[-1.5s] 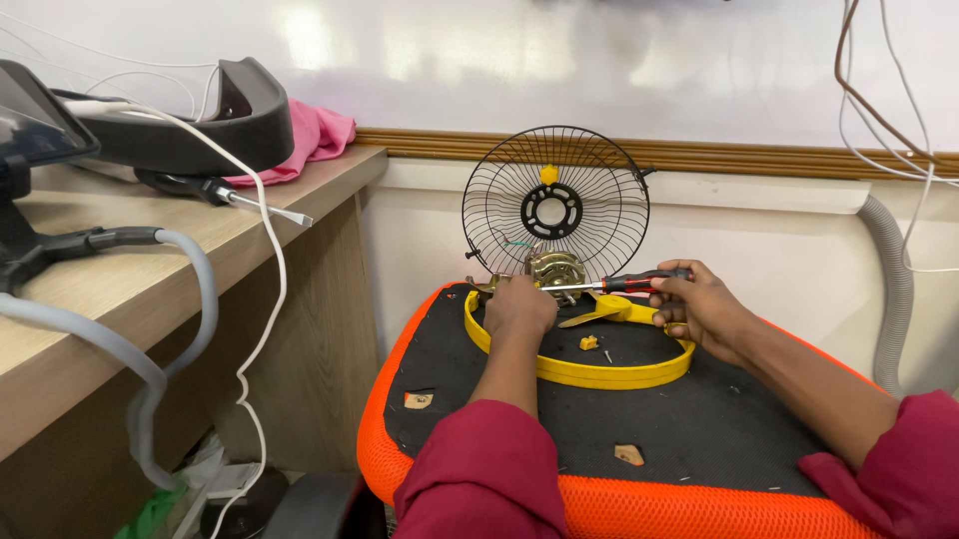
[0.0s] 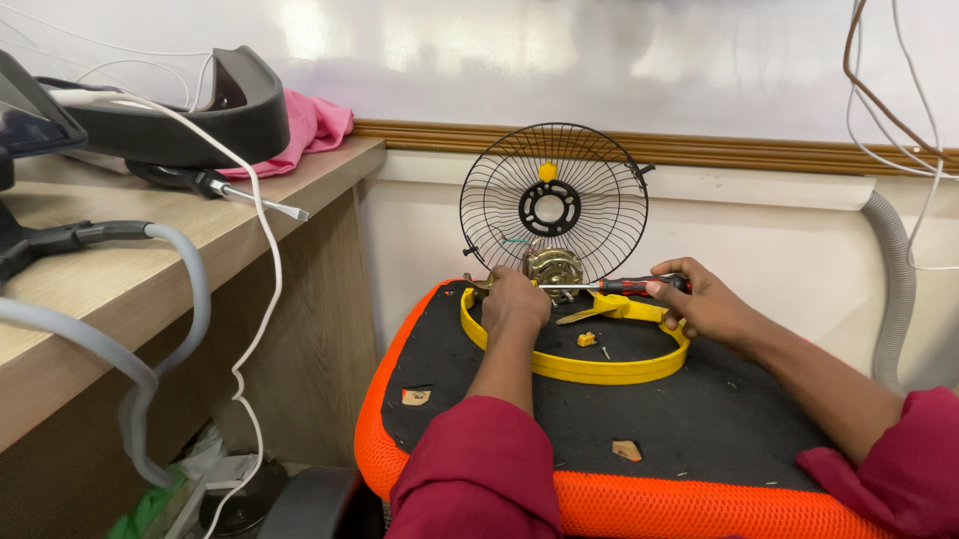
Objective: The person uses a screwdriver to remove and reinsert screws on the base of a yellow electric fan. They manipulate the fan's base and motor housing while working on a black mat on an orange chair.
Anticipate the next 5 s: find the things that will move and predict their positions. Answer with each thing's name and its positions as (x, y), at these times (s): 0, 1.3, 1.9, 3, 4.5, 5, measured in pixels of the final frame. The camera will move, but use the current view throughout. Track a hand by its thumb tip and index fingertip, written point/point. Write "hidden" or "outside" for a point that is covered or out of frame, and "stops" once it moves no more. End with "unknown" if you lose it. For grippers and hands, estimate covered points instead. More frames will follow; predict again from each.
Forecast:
left hand: (533, 294)/(498, 278) (528, 297)/(518, 290) stops
right hand: (651, 282)/(660, 276) (638, 293)/(650, 268) (650, 303)/(661, 276) (650, 270)/(666, 301) (650, 275)/(659, 288) (652, 270)/(659, 296)

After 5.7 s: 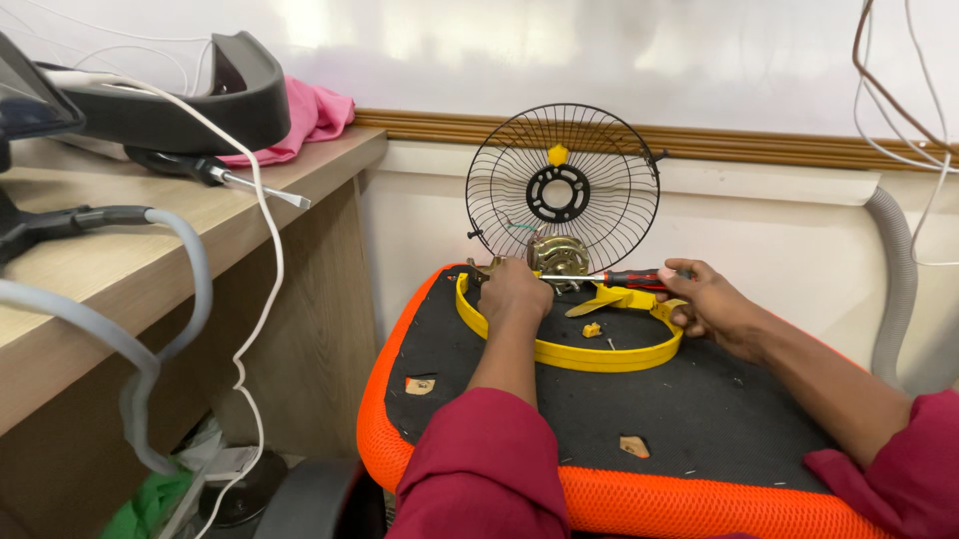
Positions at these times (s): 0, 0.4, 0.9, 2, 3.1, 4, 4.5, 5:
right hand: (666, 268)/(665, 271) (665, 267)/(676, 295) (654, 289)/(656, 263) (653, 264)/(666, 296) (647, 277)/(657, 264) (652, 285)/(649, 279) (649, 301)/(648, 277) (652, 271)/(658, 303)

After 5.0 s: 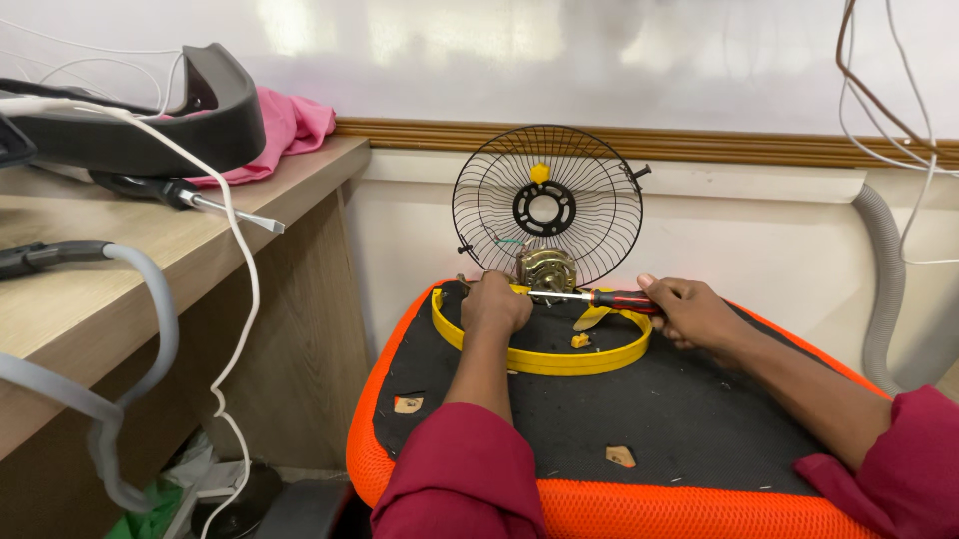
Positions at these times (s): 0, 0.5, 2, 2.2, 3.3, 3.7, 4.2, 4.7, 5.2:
right hand: (640, 281)/(647, 311) (641, 285)/(643, 314) (642, 287)/(645, 273) (647, 285)/(645, 279) (647, 277)/(650, 292) (639, 298)/(645, 275) (638, 283)/(652, 274) (641, 280)/(653, 291) (638, 303)/(639, 283)

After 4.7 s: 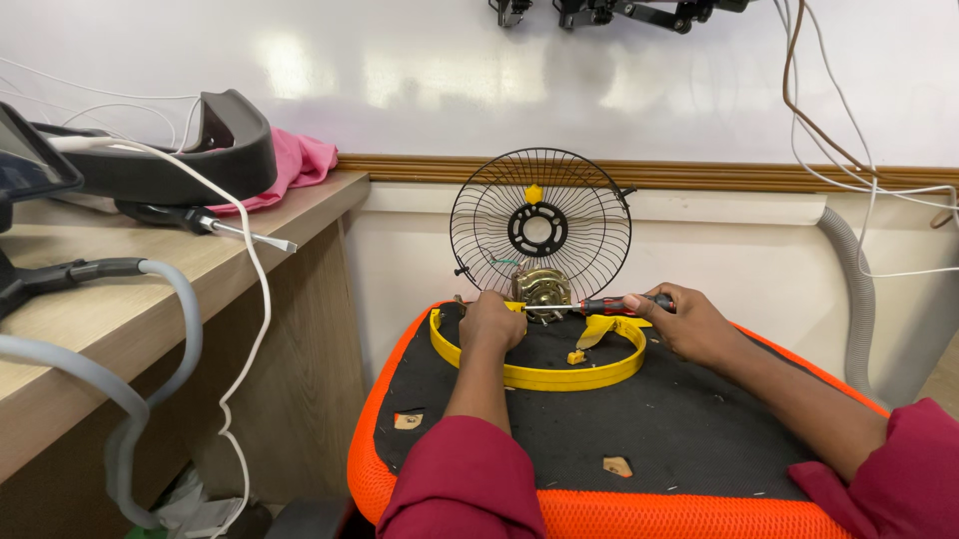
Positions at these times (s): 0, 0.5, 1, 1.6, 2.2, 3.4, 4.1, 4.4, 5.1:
right hand: (630, 299)/(642, 309) (628, 321)/(628, 302) (631, 314)/(636, 293) (631, 296)/(640, 298) (632, 292)/(640, 288) (625, 299)/(636, 324) (630, 305)/(634, 318) (624, 312)/(629, 298) (630, 307)/(636, 291)

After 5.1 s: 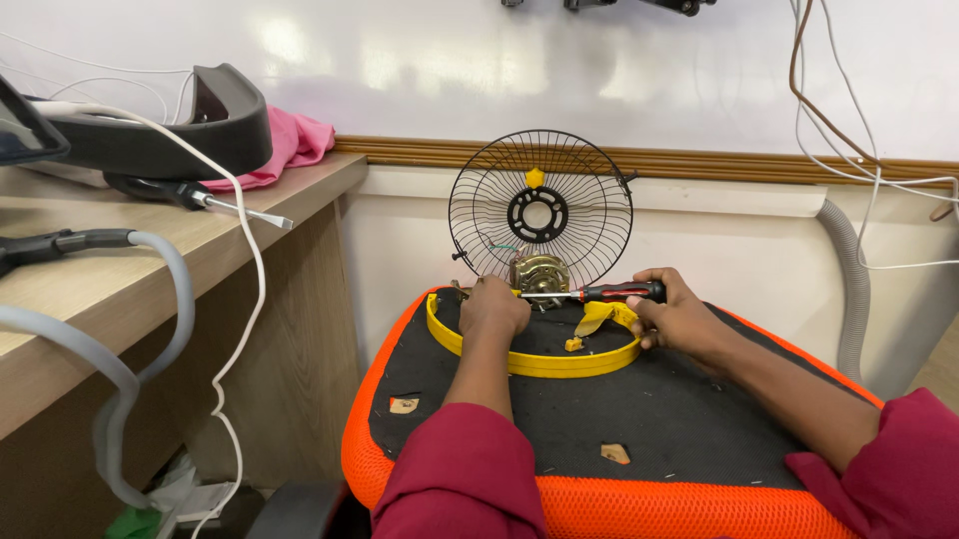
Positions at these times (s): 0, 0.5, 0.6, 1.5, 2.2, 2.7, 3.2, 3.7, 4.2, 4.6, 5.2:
right hand: (631, 300)/(637, 284) (616, 288)/(628, 301) (621, 289)/(632, 292) (625, 285)/(639, 270) (623, 310)/(627, 291) (625, 288)/(631, 291) (641, 274)/(644, 306) (633, 280)/(647, 291) (634, 284)/(648, 284) (634, 276)/(646, 281) (629, 285)/(638, 276)

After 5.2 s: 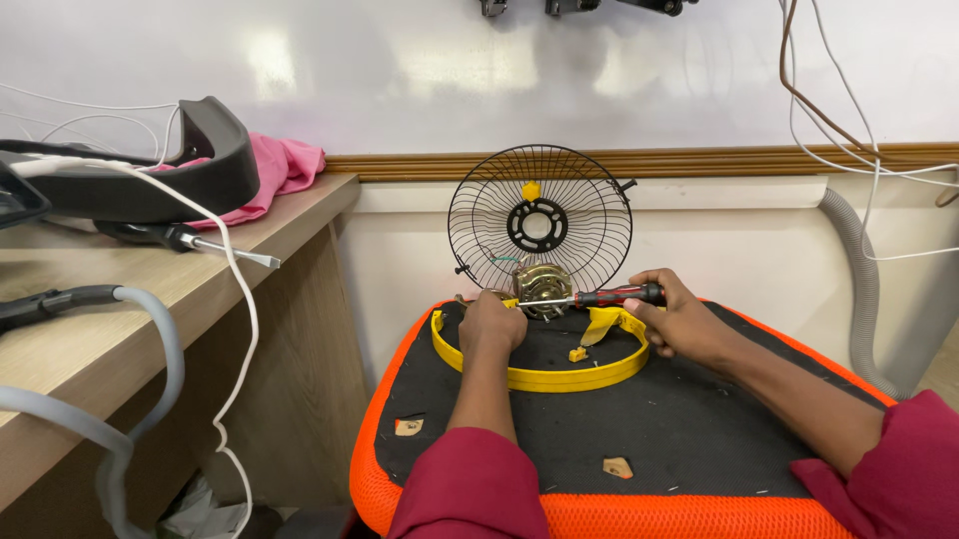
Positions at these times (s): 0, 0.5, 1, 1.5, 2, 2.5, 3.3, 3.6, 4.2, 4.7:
left hand: (515, 314)/(499, 302) (531, 308)/(511, 299) (525, 314)/(511, 302) (521, 314)/(504, 300) (527, 313)/(509, 304) stops
right hand: (626, 296)/(636, 284) (640, 292)/(652, 278) (640, 292)/(650, 287) (629, 295)/(648, 323) (642, 302)/(644, 284) (636, 294)/(651, 310) (650, 273)/(656, 280) (644, 279)/(655, 296) (646, 284)/(660, 320) (634, 316)/(641, 285)

